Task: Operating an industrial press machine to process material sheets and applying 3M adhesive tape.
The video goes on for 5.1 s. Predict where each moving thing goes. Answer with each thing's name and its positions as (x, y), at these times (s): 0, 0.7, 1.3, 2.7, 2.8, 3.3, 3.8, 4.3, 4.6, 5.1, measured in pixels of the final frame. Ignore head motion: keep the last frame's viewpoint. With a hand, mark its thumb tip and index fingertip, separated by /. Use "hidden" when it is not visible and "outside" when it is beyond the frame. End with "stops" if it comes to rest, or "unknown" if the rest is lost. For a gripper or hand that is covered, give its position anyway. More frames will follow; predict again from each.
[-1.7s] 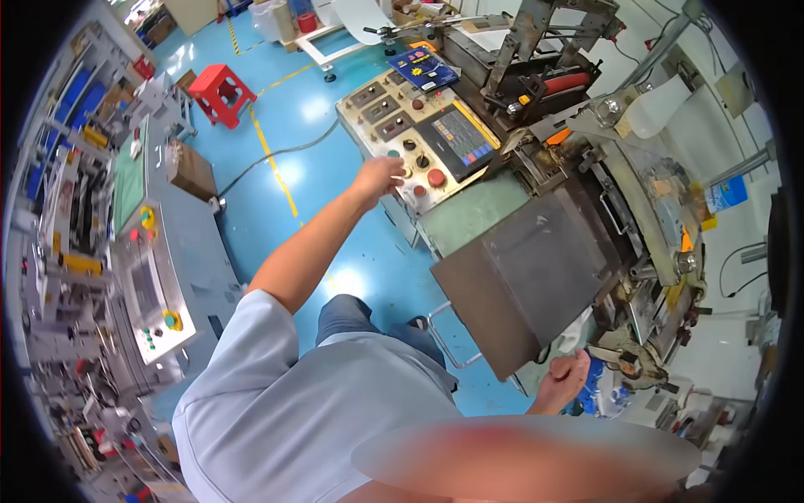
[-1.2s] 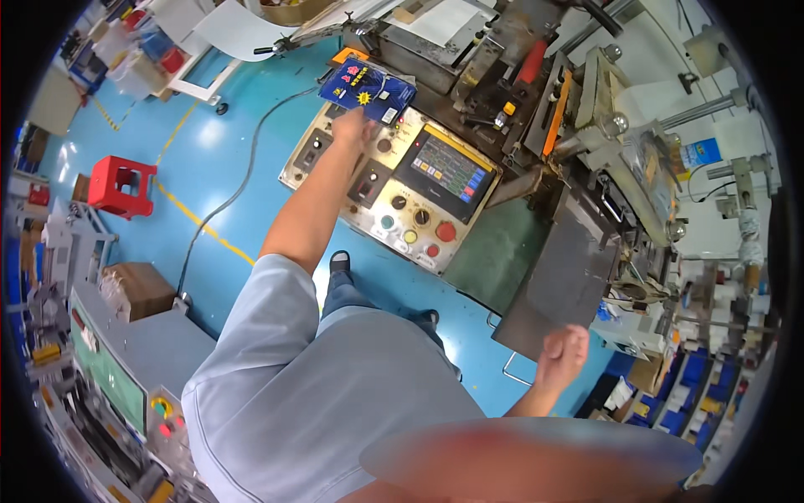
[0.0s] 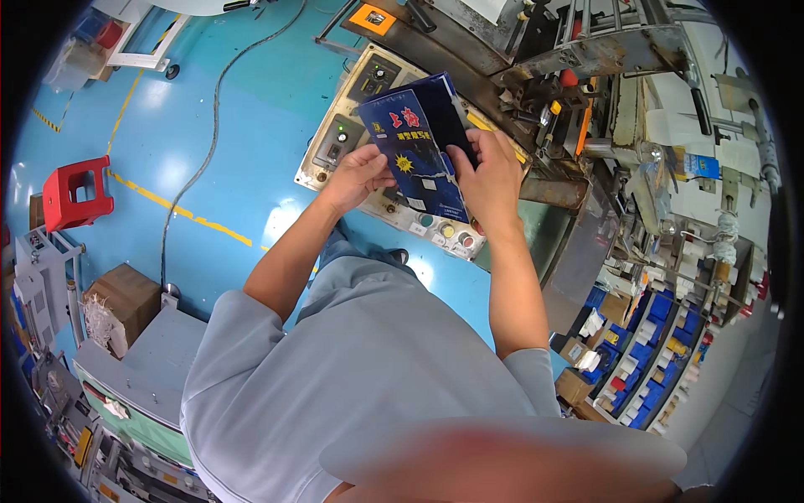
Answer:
blue printed carbon paper packet: (412, 147) (399, 88) (422, 78) stops
dark blue carbon paper sheet: hidden (569, 199) (579, 338) (584, 272) (586, 266) (584, 249) stops
dark metal press tray with handle: (578, 258) (578, 258) (578, 258) (578, 258) (578, 258) (578, 258) (578, 258) (578, 258) (578, 258) (559, 254)
left hand: (382, 155)/(395, 151) (370, 109)/(367, 113) (378, 83)/(365, 101) (584, 294)/(591, 294) (584, 295)/(591, 294) (584, 299)/(591, 296) (583, 300)/(590, 297) (582, 297)/(593, 297) (584, 300)/(591, 297) (538, 352)/(545, 345)
right hand: (457, 147)/(468, 139) (583, 220)/(583, 225) (580, 350)/(580, 348) (564, 292)/(579, 278) (561, 286)/(574, 271) (568, 258)/(583, 239) (574, 257)/(592, 238) (574, 242)/(593, 225) (574, 250)/(590, 228) (572, 250)/(590, 228)

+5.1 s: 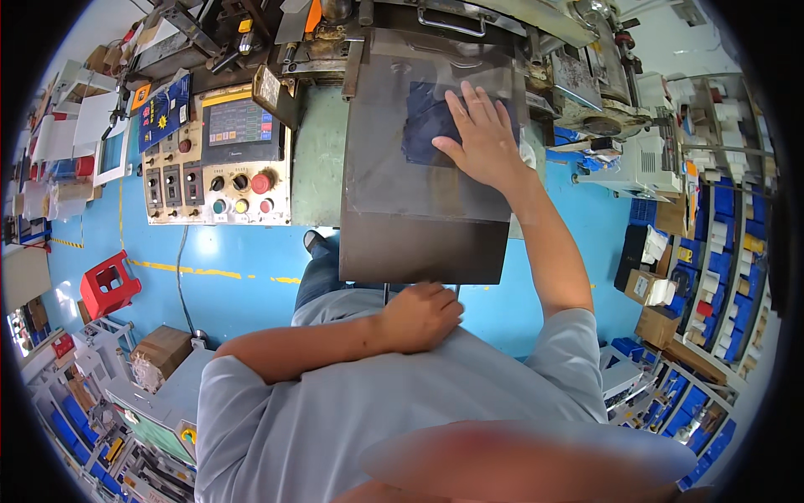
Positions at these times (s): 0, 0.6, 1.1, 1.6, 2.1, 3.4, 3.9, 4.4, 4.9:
left hand: (450, 323)/(457, 310) (459, 282)/(474, 262) (447, 242)/(455, 214) (416, 74)/(427, 87) (407, 109)/(408, 115) (408, 109)/(410, 112) (407, 109)/(405, 114) (407, 107)/(405, 116) (399, 103)/(400, 113)
right hand: (437, 142)/(451, 95) (491, 98)/(497, 83) (496, 71)/(492, 61) (451, 141)/(446, 110) (457, 80)/(458, 63) (456, 56)/(454, 38) (454, 59)/(453, 45) (458, 45)/(470, 47) (451, 43)/(474, 51)

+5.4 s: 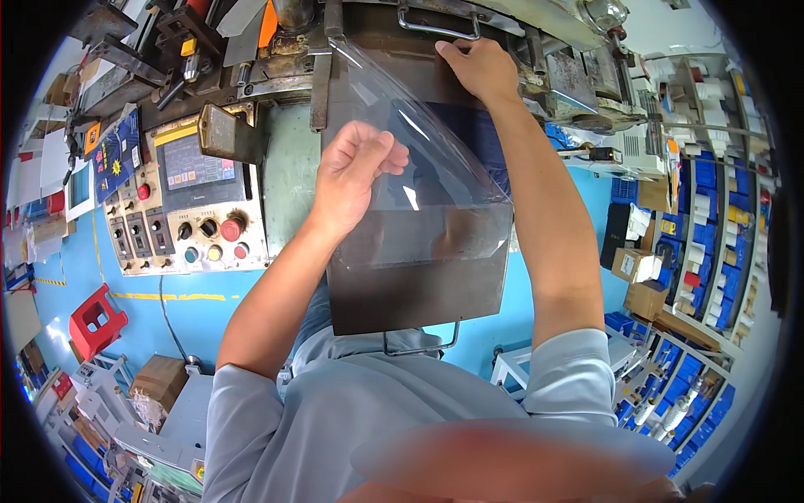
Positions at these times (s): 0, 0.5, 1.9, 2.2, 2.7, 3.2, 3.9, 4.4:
dark blue carbon paper sheet: (440, 156) (440, 156) (443, 116) (479, 170) stops
transparent plastic film sheet: (419, 172) (419, 172) (424, 175) (436, 166) (425, 162) stops
dark metal press tray with handle: (418, 184) (418, 184) (418, 184) (418, 184) (418, 184) (410, 166) (416, 123) (413, 105)
right hand: (437, 48)/(455, 51) (448, 97)/(458, 60) (429, 110)/(441, 72) (496, 79)/(492, 66) (501, 119)/(507, 93) (395, 347)/(402, 337) (397, 275)/(406, 274) (394, 242)/(405, 242)

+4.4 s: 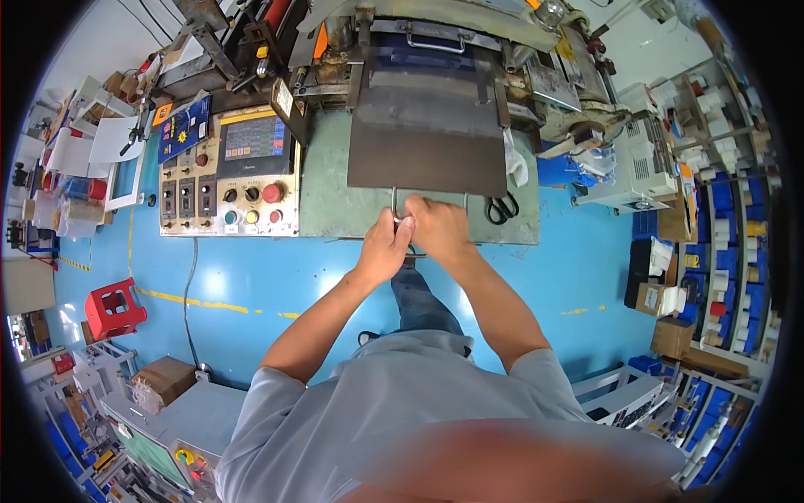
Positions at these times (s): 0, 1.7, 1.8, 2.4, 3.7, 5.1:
dark metal press tray with handle: (426, 109) (429, 71) (431, 71) (433, 69) (431, 85) (423, 200)
left hand: (409, 220)/(400, 228) (303, 229)/(289, 223) (305, 227)/(292, 220) (358, 200)/(351, 190) (361, 200)/(352, 186) (406, 266)/(404, 234)
right hand: (408, 215)/(417, 214) (415, 81)/(420, 80) (416, 81)/(421, 81) (412, 82)/(418, 82) (410, 152)/(430, 152) (392, 351)/(408, 348)

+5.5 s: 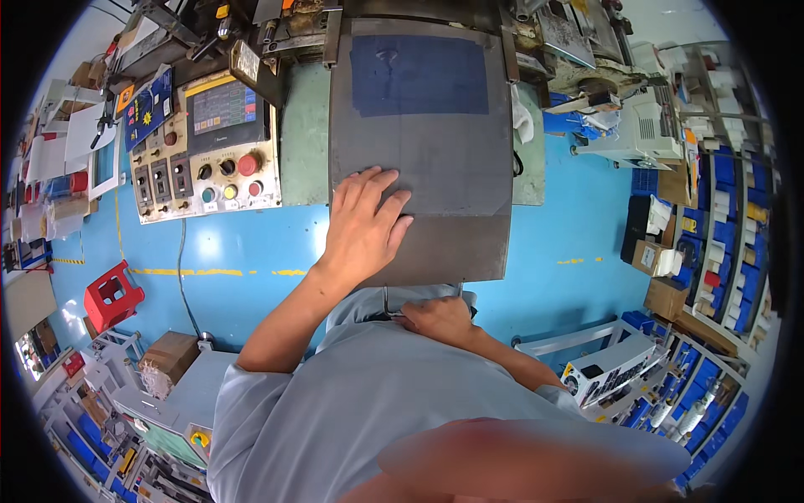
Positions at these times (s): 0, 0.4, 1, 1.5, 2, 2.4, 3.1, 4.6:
dark blue carbon paper sheet: (420, 75) (420, 75) (420, 75) (420, 75) (420, 75) (420, 75) (420, 75) (419, 111)
transparent plastic film sheet: (421, 121) (418, 114) (416, 121) (418, 122) (422, 119) (424, 120) (428, 114) (424, 99)
left hand: (403, 220)/(405, 193) (402, 202)/(402, 178) (390, 191)/(388, 178) stops
right hand: (401, 321)/(415, 315) (403, 312)/(415, 309) (454, 134)/(459, 91) (448, 149)/(453, 98) (459, 202)/(457, 145) (547, 85)/(504, 75) (505, 74)/(479, 62) (474, 171)/(471, 132)

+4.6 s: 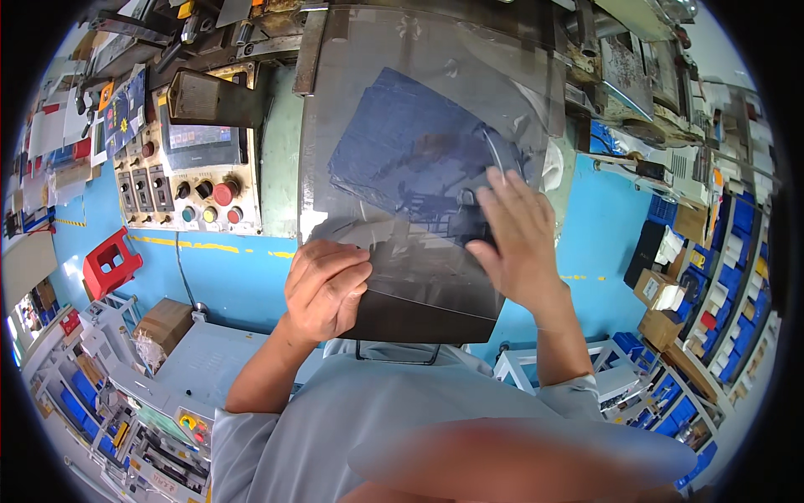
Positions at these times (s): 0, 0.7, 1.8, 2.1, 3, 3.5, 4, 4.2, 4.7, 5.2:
dark blue carbon paper sheet: (422, 153) (408, 214) (420, 214) stops
transparent plastic film sheet: (425, 161) (394, 205) (443, 191) (419, 200) stops
dark metal press tray with handle: (417, 184) (417, 184) (417, 184) (417, 184) (417, 184) (433, 149) (434, 102) (435, 103) (437, 108) (435, 68)
left hand: (370, 279)/(365, 266) (375, 270)/(370, 261) (381, 269)/(378, 259) (378, 294)/(377, 285) (310, 353)/(308, 350) unknown
right hand: (478, 241)/(484, 195) (478, 279)/(462, 231) (482, 259)/(479, 214) (531, 263)/(530, 251) (382, 312)/(405, 309) (381, 286)/(404, 281) (393, 240)/(402, 238) (393, 242)/(401, 238) (392, 240)/(395, 233) (397, 195)/(396, 187)

